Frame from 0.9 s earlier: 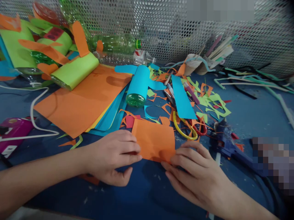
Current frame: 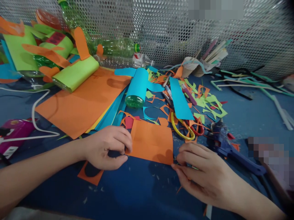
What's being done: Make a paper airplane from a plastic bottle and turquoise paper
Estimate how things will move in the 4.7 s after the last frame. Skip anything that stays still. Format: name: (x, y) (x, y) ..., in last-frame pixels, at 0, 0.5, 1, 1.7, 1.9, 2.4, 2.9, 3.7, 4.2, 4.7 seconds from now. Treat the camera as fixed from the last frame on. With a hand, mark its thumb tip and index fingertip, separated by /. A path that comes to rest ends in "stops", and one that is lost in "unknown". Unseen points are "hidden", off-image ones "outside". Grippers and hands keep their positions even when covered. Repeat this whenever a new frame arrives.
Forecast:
orange paper sheet: (151, 142) (152, 144) (162, 135) (145, 137) (142, 135) (143, 135) (144, 137) (143, 138) (141, 140) (151, 146)
yellow and red scissors: (181, 122) (181, 122) (181, 122) (181, 122) (181, 122) (181, 122) (181, 122) (179, 119) (203, 116) (216, 131)
left hand: (128, 155)/(127, 162) (133, 167)/(144, 134) (134, 141)/(139, 124) (144, 134)/(146, 126) (140, 132)/(140, 126) (139, 132)/(141, 130) (142, 134)/(143, 131) (142, 135)/(143, 128) (140, 136)/(143, 134) (144, 140)/(153, 131)
right hand: (179, 165)/(185, 179) (167, 161)/(163, 150) (191, 145)/(193, 147) (187, 133)/(181, 127) (190, 131)/(191, 122) (192, 125)/(204, 120) (243, 112)/(233, 102) (190, 132)/(189, 123) (193, 133)/(187, 124) (181, 143)/(194, 140)

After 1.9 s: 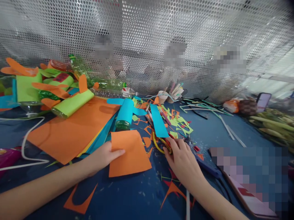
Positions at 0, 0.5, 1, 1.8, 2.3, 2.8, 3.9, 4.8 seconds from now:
orange paper sheet: (129, 153) (130, 153) (130, 154) (130, 155) (128, 157) (135, 160) (117, 116) (129, 125)
yellow and red scissors: (157, 136) (157, 136) (157, 136) (158, 139) (170, 135) (176, 147) (164, 165) (156, 167)
left hand: (127, 150)/(128, 146) (126, 150)/(129, 149) (128, 152)/(130, 149) (129, 152)/(130, 147) (127, 153)/(130, 152) (130, 155)/(136, 148) (110, 118)/(114, 112) (118, 130)/(124, 123)
right hand: (165, 147)/(166, 139) (166, 141)/(174, 137) (193, 130)/(187, 124) (167, 148)/(166, 140) (164, 146)/(162, 141) (154, 155)/(164, 152) (168, 167)/(164, 172) (161, 177)/(161, 176)

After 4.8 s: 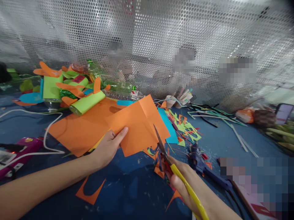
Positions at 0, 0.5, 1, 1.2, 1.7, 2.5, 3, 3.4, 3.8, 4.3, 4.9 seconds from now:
orange paper sheet: (139, 125) (139, 126) (140, 126) (140, 126) (140, 126) (142, 130) (146, 138) (146, 139) (146, 139) (145, 139) (140, 141)
left hand: (129, 129)/(134, 124) (129, 128)/(136, 126) (129, 129)/(135, 123) (129, 129)/(134, 123) (130, 129)/(135, 123) (131, 131)/(137, 128) (136, 138)/(142, 138) (136, 138)/(142, 137) (136, 139)/(141, 138) (136, 137)/(141, 134) (135, 137)/(140, 132)
right hand: (169, 176)/(168, 177) (168, 177)/(170, 178) (169, 177)/(173, 179) (169, 176)/(174, 179) (168, 177)/(175, 179) (172, 183)/(171, 180) (176, 187)/(169, 179) (174, 182)/(172, 180) (174, 180)/(172, 180) (172, 178)/(174, 179) (174, 179)/(172, 181)

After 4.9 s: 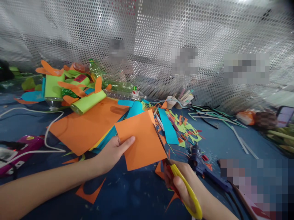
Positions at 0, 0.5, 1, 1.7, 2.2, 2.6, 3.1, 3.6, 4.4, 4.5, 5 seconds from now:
orange paper sheet: (141, 141) (146, 148) (145, 147) (153, 149) (154, 155) (155, 157) (154, 162) (151, 164) (151, 165) (151, 165) (151, 171)
yellow and red scissors: (170, 162) (172, 166) (174, 166) (181, 171) (179, 167) (180, 168) (184, 169) (180, 171) stops
left hand: (136, 137)/(141, 132) (139, 144)/(144, 138) (135, 140)/(142, 138) (160, 128)/(164, 121) (162, 132)/(168, 122) (163, 134)/(170, 123) (161, 135)/(172, 118) (157, 138)/(168, 126) (157, 140)/(167, 125) (158, 141)/(167, 125) (160, 146)/(171, 130)
right hand: (174, 179)/(172, 182) (180, 187)/(157, 168) (179, 182)/(171, 183) (185, 184)/(175, 184) (184, 180)/(176, 186) (186, 180)/(182, 190) (186, 181)/(171, 182) (184, 185)/(175, 185) (183, 187)/(178, 190) (183, 191)/(177, 193) (183, 189)/(170, 185)

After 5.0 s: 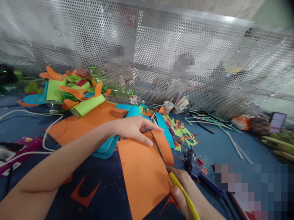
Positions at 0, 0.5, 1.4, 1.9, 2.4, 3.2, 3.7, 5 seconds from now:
orange paper sheet: (145, 172) (143, 172) (144, 173) (144, 173) (124, 170) (99, 184) stops
orange paper strip: hidden hidden hidden hidden (147, 145) (145, 164) (151, 156) (146, 151)
yellow and red scissors: (170, 172) (169, 172) (168, 172) (168, 172) (178, 159) (163, 148) stops
left hand: (154, 147)/(165, 133) (153, 147)/(164, 133) (153, 148)/(165, 134) (153, 149)/(164, 134) (136, 146)/(149, 129) (149, 148)/(156, 142) (144, 144)/(147, 137) (157, 184)/(155, 170)
right hand: (173, 188)/(163, 187) (169, 184)/(166, 188) (171, 187)/(166, 188) (167, 182)/(166, 186) (169, 157)/(175, 167) (154, 169)/(156, 154) (158, 165)/(159, 156) (152, 181)/(146, 179)

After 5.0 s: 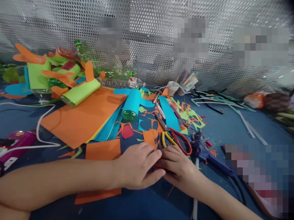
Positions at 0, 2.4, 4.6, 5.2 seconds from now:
orange paper strip: (150, 137) (155, 162) stops
white marker pen: hidden (160, 106) (160, 117) (173, 135)
right hand: (158, 168)/(151, 166) (159, 106)/(161, 110) (156, 124)/(155, 119) (162, 127)/(167, 134)

